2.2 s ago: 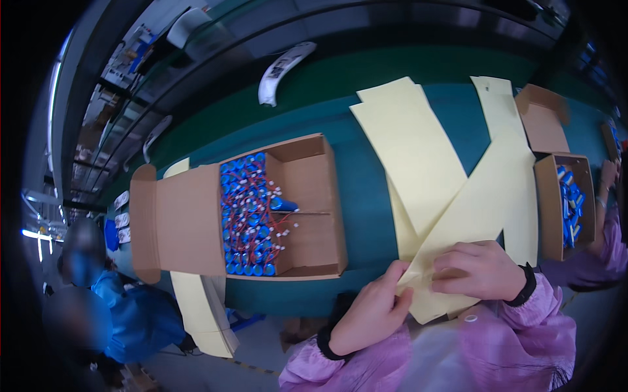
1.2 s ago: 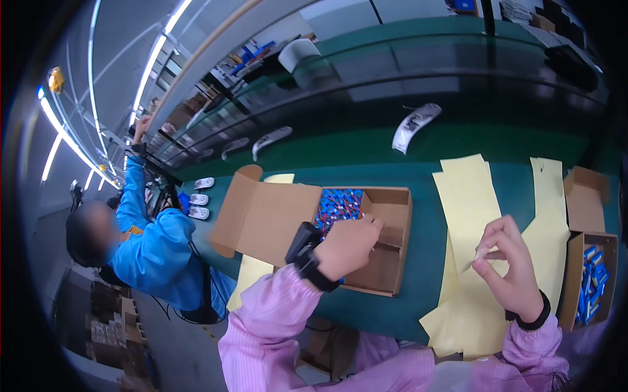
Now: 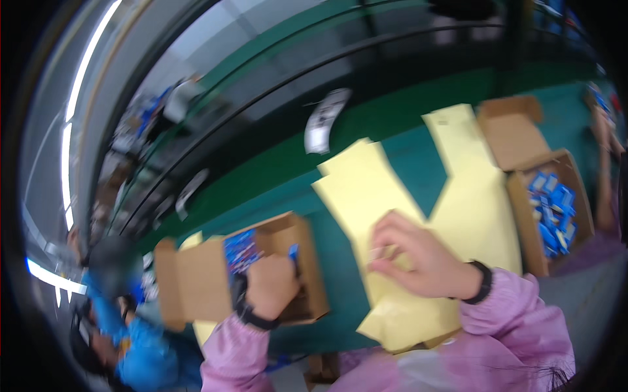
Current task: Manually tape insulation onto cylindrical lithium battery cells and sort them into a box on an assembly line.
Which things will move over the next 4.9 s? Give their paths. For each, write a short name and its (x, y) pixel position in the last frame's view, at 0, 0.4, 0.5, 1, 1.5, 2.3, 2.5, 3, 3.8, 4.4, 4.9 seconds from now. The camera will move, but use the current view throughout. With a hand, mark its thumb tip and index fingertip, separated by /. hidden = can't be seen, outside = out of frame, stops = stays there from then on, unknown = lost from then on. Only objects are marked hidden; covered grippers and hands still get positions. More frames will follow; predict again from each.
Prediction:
small yellow insulation tape piece: (374, 263) (369, 269) (373, 270) (412, 264) (402, 267) (393, 270) (394, 266) (375, 272) hidden hidden hidden
blue battery cell with wire: (293, 254) (270, 249) (261, 262) (388, 250) (374, 264) (383, 265) (384, 259) (371, 260) (554, 215) hidden hidden
left hand: (297, 274)/(285, 275) (278, 257)/(266, 254) (269, 265)/(260, 254) (381, 261)/(387, 240) (355, 246)/(381, 257) (376, 262)/(378, 247) (378, 258)/(383, 246) (362, 257)/(377, 248) (411, 301)/(405, 268) (250, 323)/(241, 311) (260, 317)/(246, 302)
right hand: (375, 264)/(379, 257) (373, 264)/(378, 258) (376, 266)/(382, 259) (416, 251)/(426, 241) (408, 253)/(419, 243) (397, 264)/(408, 255) (395, 257)/(399, 251) (380, 251)/(380, 201) (546, 229)/(559, 199) (406, 308)/(392, 277) (310, 308)/(290, 289)

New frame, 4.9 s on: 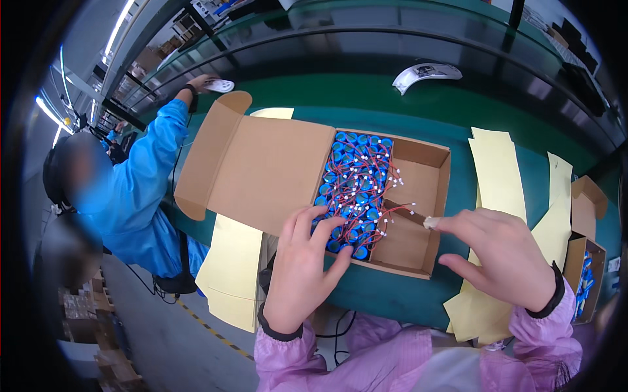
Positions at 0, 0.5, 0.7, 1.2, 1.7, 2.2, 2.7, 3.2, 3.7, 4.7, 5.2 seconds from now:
long yellow tape backing sheet: (535, 240) (535, 240) (535, 240) (535, 240) (535, 240) (535, 240) (535, 240) (535, 240) (515, 270) (519, 263) (519, 263)
bunch of blue battery cells: (355, 243) (355, 243) (355, 243) (363, 239) (351, 231) (455, 275) (496, 256) (495, 236) stops
left hand: (342, 248)/(339, 221) (362, 250)/(354, 224) (366, 246)/(367, 221) (353, 237)/(356, 229) (311, 217)/(309, 209) (448, 284)/(396, 273) (502, 235)/(501, 229) (496, 237)/(499, 214) (472, 334)/(455, 310) (482, 314)/(484, 315) (479, 314)/(482, 315)
right hand: (451, 261)/(447, 230) (430, 273)/(425, 245) (434, 284)/(428, 256) (465, 286)/(460, 258) (494, 278)/(492, 254) (538, 257)/(542, 234) (530, 243)/(531, 228) (519, 276)/(519, 258) (490, 322)/(487, 308) (505, 324)/(498, 321) (508, 322)/(501, 320)

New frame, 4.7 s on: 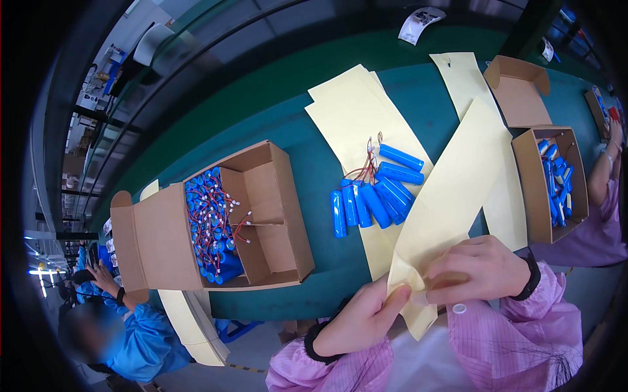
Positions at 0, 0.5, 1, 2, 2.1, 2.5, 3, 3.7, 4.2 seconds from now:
long yellow tape backing sheet: (446, 201) (449, 201) (452, 195) (445, 195) (445, 195) (433, 209) stops
small yellow insulation tape piece: hidden hidden hidden (425, 279) (429, 279) (464, 207) (424, 223) (430, 224) (431, 216)
blue battery cell with wire: (339, 215) (339, 215) (339, 215) (339, 215) (339, 215) (339, 215) (333, 224) (392, 224) (389, 227)
left hand: (406, 288)/(416, 284) (405, 286)/(416, 283) (433, 305)/(425, 275) (415, 303)/(403, 295) (413, 303)/(402, 294) (365, 263)/(342, 243) (348, 233)/(329, 226) (410, 226)/(401, 212) (411, 229)/(402, 217)
right hand: (445, 288)/(424, 295) (447, 287)/(426, 294) (437, 288)/(424, 290) (436, 279)/(434, 274) (441, 277)/(439, 272) (460, 207)/(472, 195) (428, 215)/(437, 201) (434, 216)/(443, 204) (435, 206)/(436, 205)

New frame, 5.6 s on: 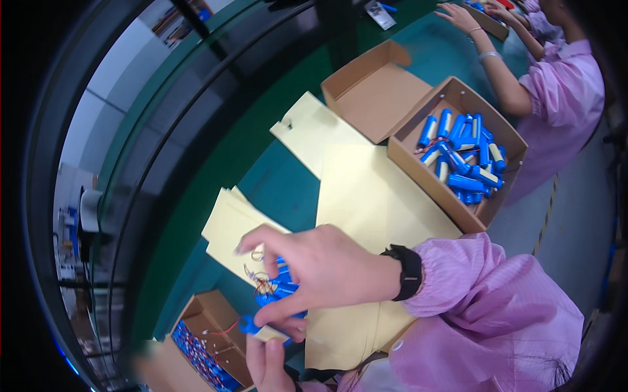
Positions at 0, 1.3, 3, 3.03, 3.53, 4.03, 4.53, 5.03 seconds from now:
long yellow tape backing sheet: (348, 225) (348, 225) (323, 257) (318, 262) (321, 278) (326, 285) stops
small yellow insulation tape piece: hidden hidden (344, 329) (346, 328) (371, 308) (267, 329) (269, 311) (278, 320)
blue battery cell with wire: hidden (273, 304) (273, 304) (273, 304) (273, 304) (273, 304) (262, 304) (274, 321)
left hand: (275, 336)/(283, 318) (275, 327)/(274, 329) (349, 322)/(361, 321) (348, 324)/(358, 319) (370, 339)/(357, 315) (297, 348)/(278, 340) (270, 309)/(263, 307) (277, 323)/(265, 318)
right hand: (262, 312)/(257, 256) (290, 315)/(280, 316) (361, 324)/(349, 323) (361, 322)/(350, 322) (365, 307)/(367, 298) (258, 325)/(268, 296) (269, 299)/(271, 288) (278, 313)/(284, 297)

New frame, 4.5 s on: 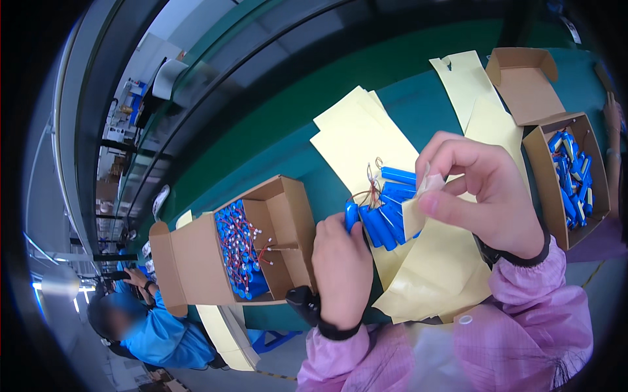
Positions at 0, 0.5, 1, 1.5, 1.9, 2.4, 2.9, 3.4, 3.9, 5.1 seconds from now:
long yellow tape backing sheet: (444, 235) (444, 235) (444, 235) (444, 235) (444, 235) (444, 235) (444, 235) (444, 235) (444, 235) (468, 204)
small yellow insulation tape piece: (412, 219) (424, 232) (410, 248) (408, 248) (406, 244) (402, 246) (396, 260) hidden hidden hidden
blue battery cell with wire: (351, 218) (357, 241) (373, 260) (380, 242) (384, 241) (383, 243) (391, 247) (447, 318) (603, 184) hidden
left hand: (356, 228)/(348, 222) (358, 245)/(347, 234) (351, 259)/(363, 236) (387, 257)/(377, 218) (380, 249)/(376, 212) (380, 251)/(375, 214) (406, 267)/(409, 230) (432, 332)/(436, 332) (371, 306)/(400, 293) (408, 276)/(413, 263)
right hand: (421, 205)/(431, 194) (430, 223)/(445, 208) (417, 235)/(428, 224) (411, 235)/(418, 229) (407, 230)/(410, 226) (402, 231)/(407, 229) (400, 243)/(406, 177) (431, 367)/(405, 301) (593, 191)/(592, 166) (440, 272)/(418, 268)

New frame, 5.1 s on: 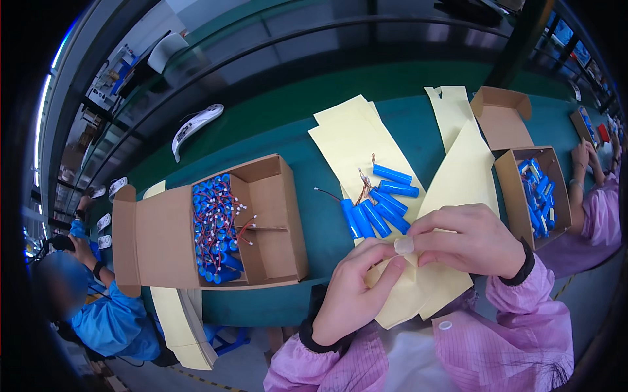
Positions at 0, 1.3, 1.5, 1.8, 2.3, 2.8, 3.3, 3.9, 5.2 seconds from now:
long yellow tape backing sheet: (449, 201) (431, 227) stops
small yellow insulation tape piece: (408, 257) (448, 156) (425, 174) (425, 194) (424, 221) (424, 218) (428, 216) (420, 216) (398, 229)
blue battery cell with wire: (351, 219) (351, 219) (350, 220) (346, 217) (387, 219) (380, 214) (384, 217) (394, 218) (394, 218)
left hand: (397, 261)/(399, 251) (359, 243)/(346, 232) (349, 233)/(337, 230) (349, 227)/(337, 227) (400, 232)/(378, 209) (368, 211)/(385, 201) (379, 213)/(380, 193) (401, 228)/(381, 195) (396, 228)/(386, 203)
right hand: (429, 255)/(412, 247) (465, 139)/(458, 131) (434, 166)/(435, 160) (432, 182)/(432, 180) (422, 206)/(421, 207) (424, 204)/(427, 207) (428, 200)/(430, 203) (421, 203)/(425, 207) (389, 226)/(406, 172)

